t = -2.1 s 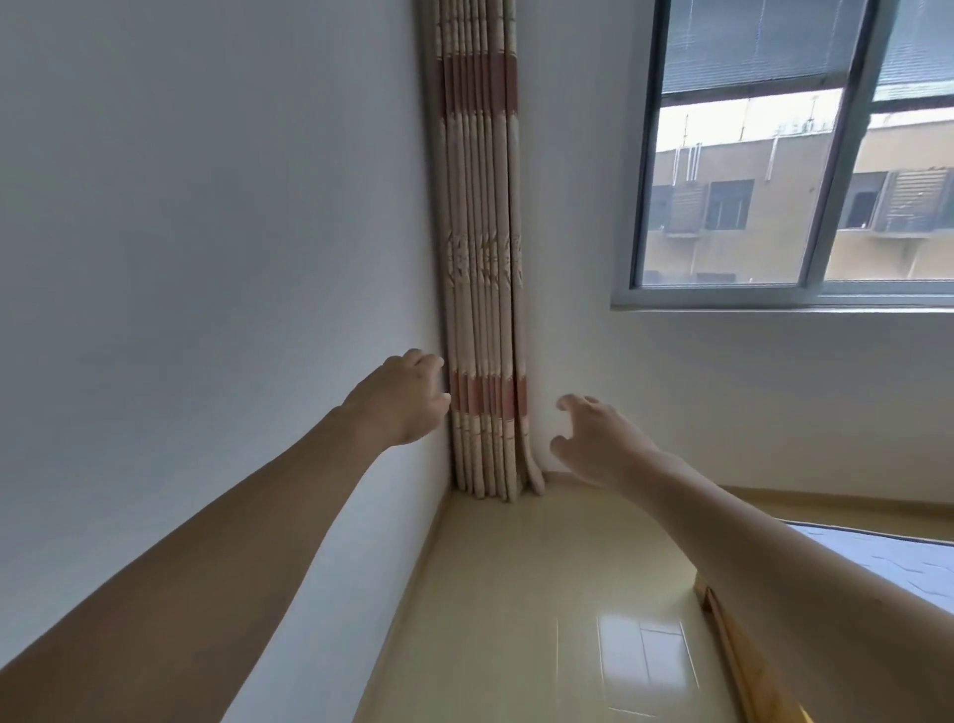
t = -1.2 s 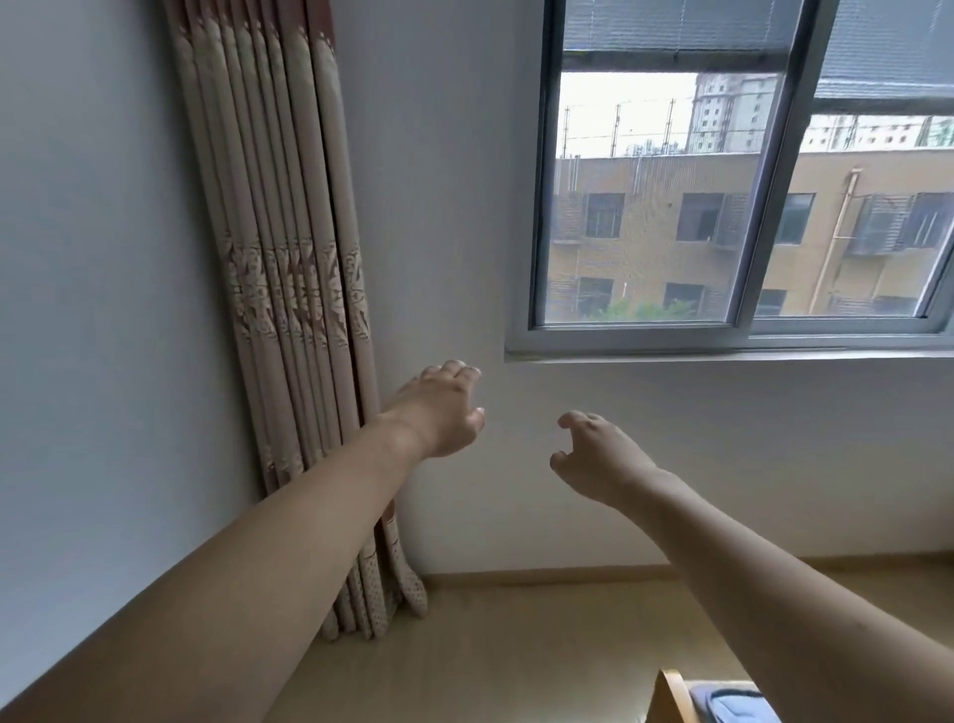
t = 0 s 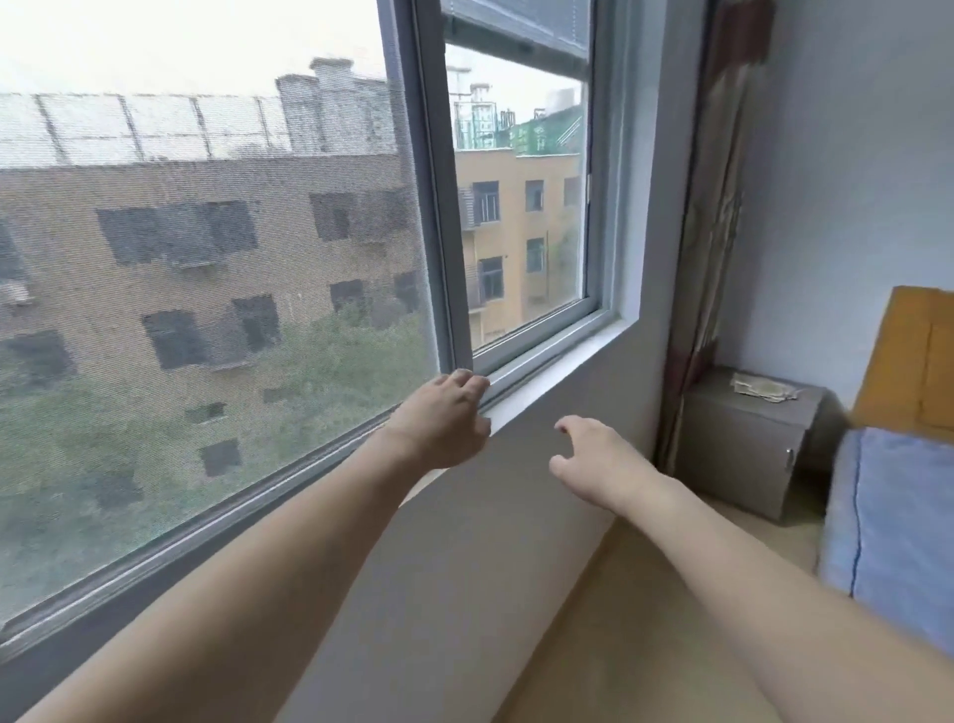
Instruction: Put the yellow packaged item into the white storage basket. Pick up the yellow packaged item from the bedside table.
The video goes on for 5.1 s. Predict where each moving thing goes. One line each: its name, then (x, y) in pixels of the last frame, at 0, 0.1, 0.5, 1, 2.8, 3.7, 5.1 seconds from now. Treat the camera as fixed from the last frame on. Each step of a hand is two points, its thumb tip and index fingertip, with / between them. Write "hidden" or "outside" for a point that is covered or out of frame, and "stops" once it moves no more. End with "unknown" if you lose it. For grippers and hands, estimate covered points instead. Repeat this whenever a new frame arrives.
yellow patterned packet: hidden hidden hidden hidden (760, 371) (757, 379) (952, 288)
yellow patterned packet: hidden hidden hidden hidden (776, 369) (767, 392) outside
left hand: (484, 415)/(483, 382) (513, 394)/(510, 368) (587, 325)/(589, 312) (674, 310)/(678, 302) (755, 370)/(756, 363) (753, 376)/(755, 378) (944, 284)/(950, 288)
right hand: (557, 455)/(557, 423) (574, 432)/(578, 406) (634, 349)/(641, 335) (719, 321)/(727, 315) (785, 365)/(788, 369) (782, 390)/(779, 392) outside

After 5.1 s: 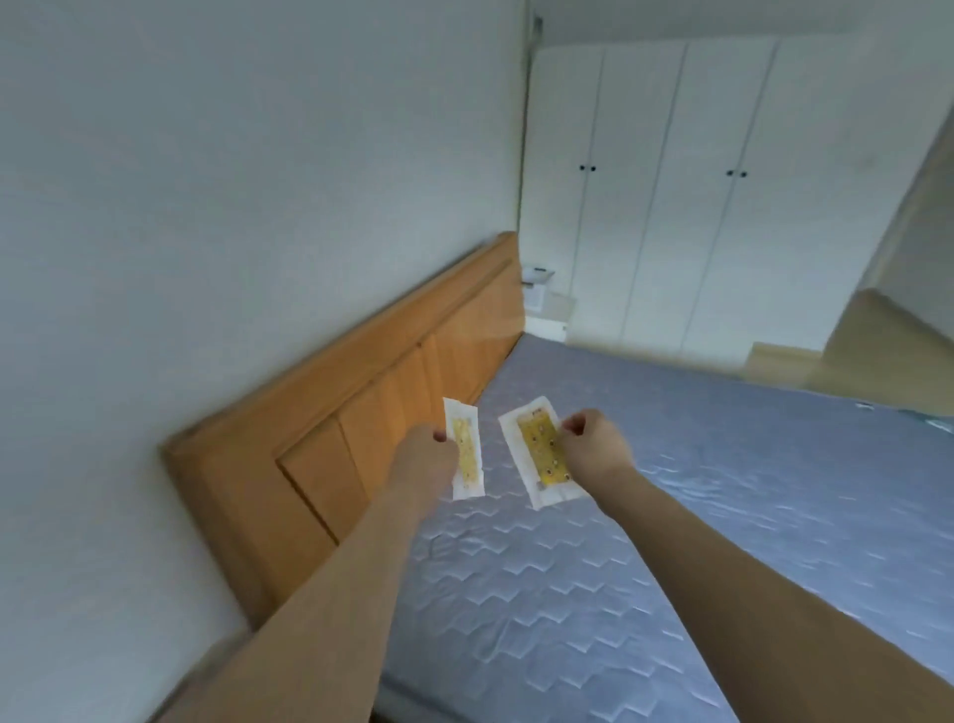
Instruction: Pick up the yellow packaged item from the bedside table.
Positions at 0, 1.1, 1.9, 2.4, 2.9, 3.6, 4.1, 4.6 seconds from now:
yellow patterned packet: (465, 449) outside hidden hidden outside outside outside outside
yellow patterned packet: (544, 449) hidden hidden hidden hidden outside outside outside
left hand: (444, 448)/(457, 449) outside unknown

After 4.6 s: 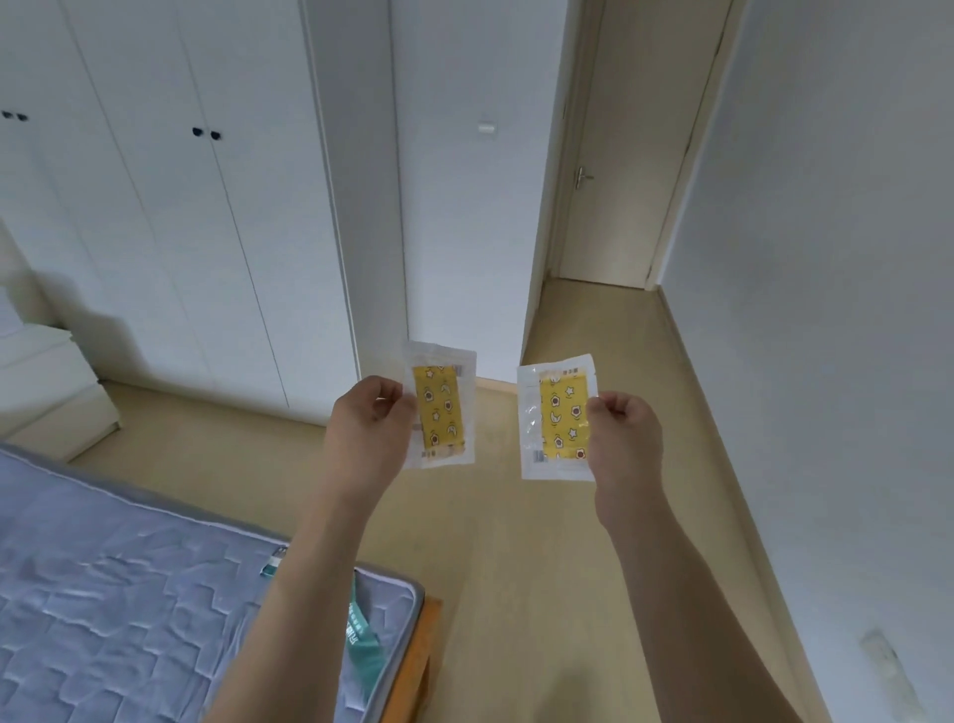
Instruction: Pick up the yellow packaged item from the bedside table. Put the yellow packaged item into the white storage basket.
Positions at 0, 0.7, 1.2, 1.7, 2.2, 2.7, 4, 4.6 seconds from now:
yellow patterned packet: (440, 408) (418, 258) (328, 215) (189, 194) (71, 190) outside outside outside
yellow patterned packet: (562, 417) (478, 257) (366, 215) (227, 191) (105, 186) (9, 172) outside outside
left hand: (403, 398)/(413, 407) (399, 253)/(405, 255) (312, 213)/(317, 214) (174, 191)/(180, 192) (53, 187)/(59, 189) outside outside outside
right hand: (599, 403)/(591, 395) (492, 247)/(489, 245) (377, 204)/(373, 203) (238, 183)/(233, 182) (113, 176)/(107, 176) (18, 164)/(14, 164) outside outside

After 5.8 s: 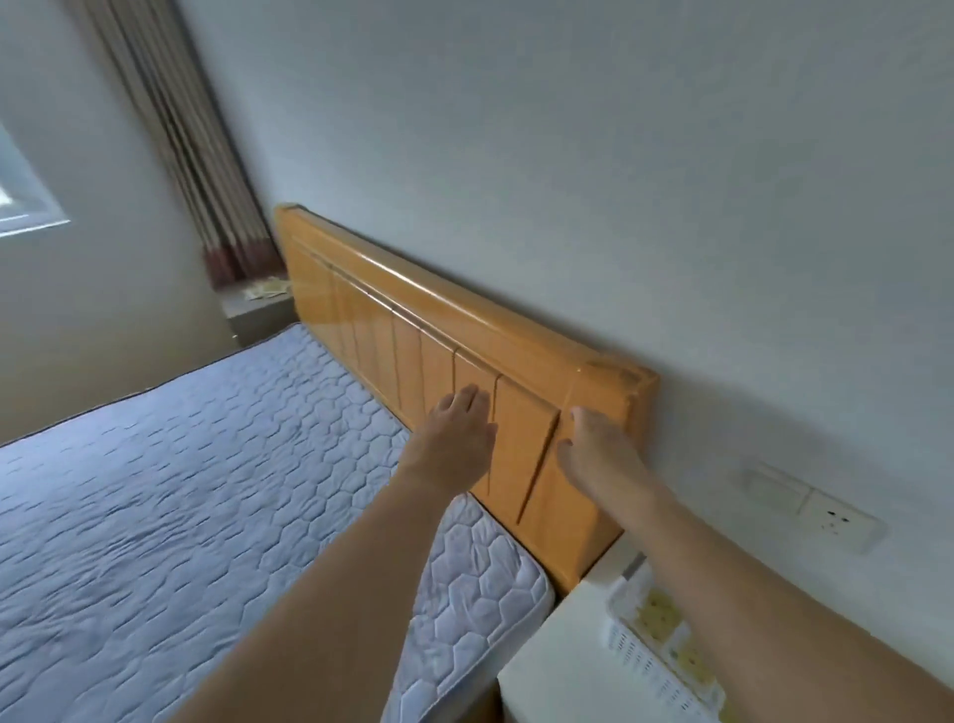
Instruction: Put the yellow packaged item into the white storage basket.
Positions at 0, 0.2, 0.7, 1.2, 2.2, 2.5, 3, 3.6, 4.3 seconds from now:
left hand: (491, 422)/(483, 390) (272, 436)/(257, 395) unknown
right hand: (568, 437)/(573, 416) (366, 433)/(373, 399) unknown

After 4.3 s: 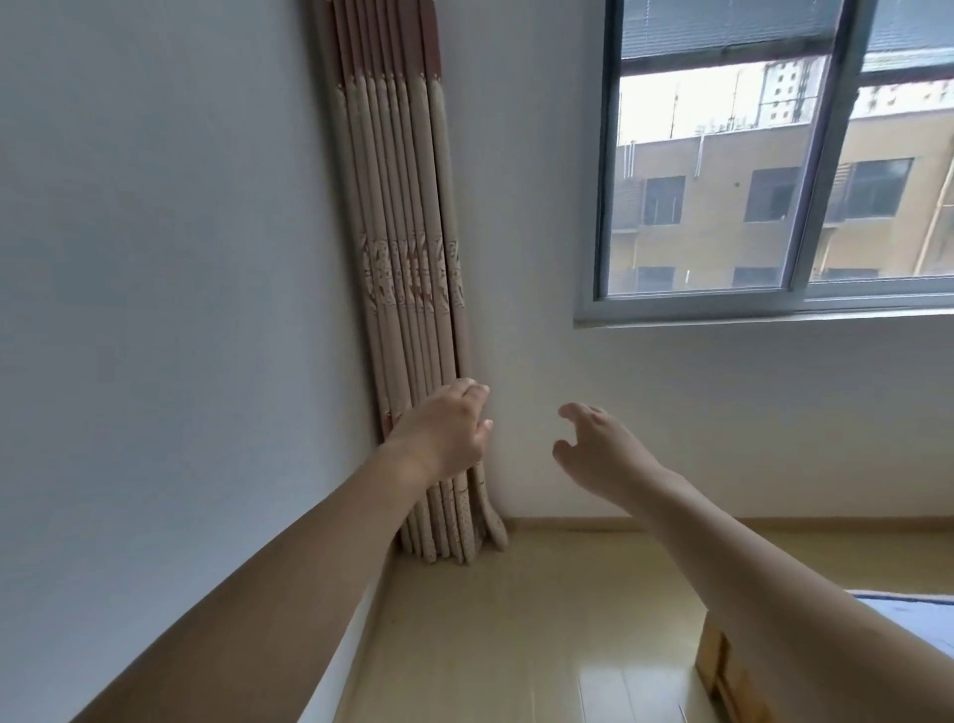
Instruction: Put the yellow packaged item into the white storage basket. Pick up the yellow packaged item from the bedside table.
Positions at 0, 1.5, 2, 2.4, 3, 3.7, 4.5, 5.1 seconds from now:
left hand: (489, 418)/(484, 382) (694, 270)/(699, 262) (799, 258)/(806, 254) (910, 271)/(923, 266) outside outside outside outside
right hand: (562, 440)/(559, 406) (720, 283)/(727, 277) (817, 269)/(831, 265) (931, 285)/(951, 282) outside outside outside outside

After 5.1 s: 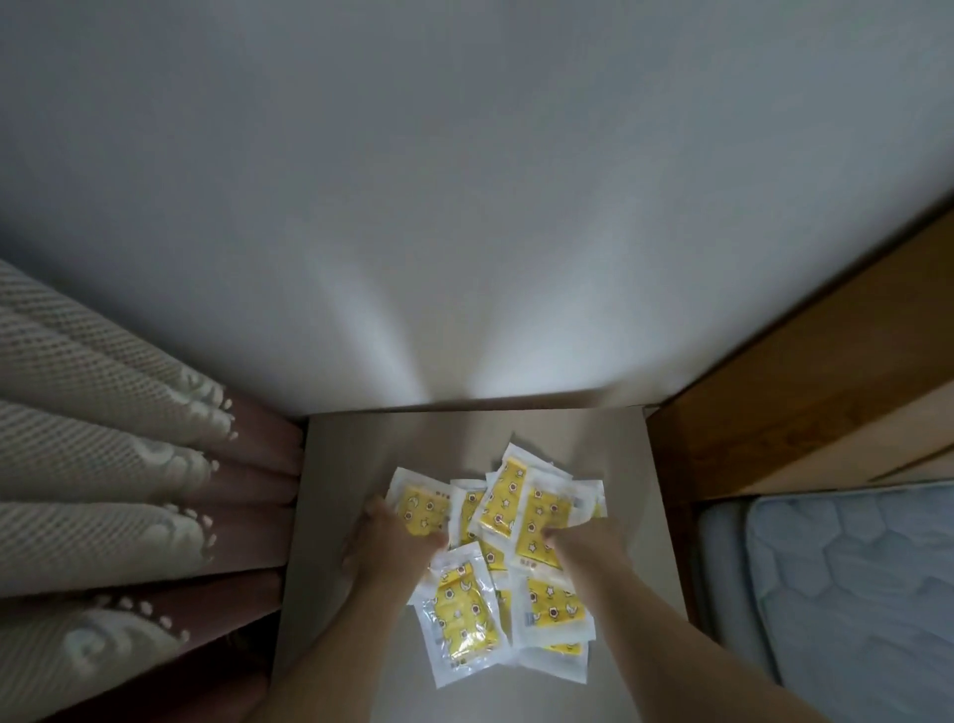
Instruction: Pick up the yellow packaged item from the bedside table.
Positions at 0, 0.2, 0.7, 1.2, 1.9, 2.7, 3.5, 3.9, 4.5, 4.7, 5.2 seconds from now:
yellow patterned packet: (422, 514) (406, 513) (578, 444) hidden hidden hidden hidden hidden hidden hidden hidden
yellow patterned packet: (544, 526) (540, 525) (754, 527) hidden hidden hidden hidden hidden hidden hidden hidden
left hand: (452, 532)/(390, 511) (416, 533)/(398, 518) (567, 474)/(566, 469) unknown
right hand: (543, 527)/(581, 536) (569, 528)/(571, 533) (809, 541)/(805, 543) unknown

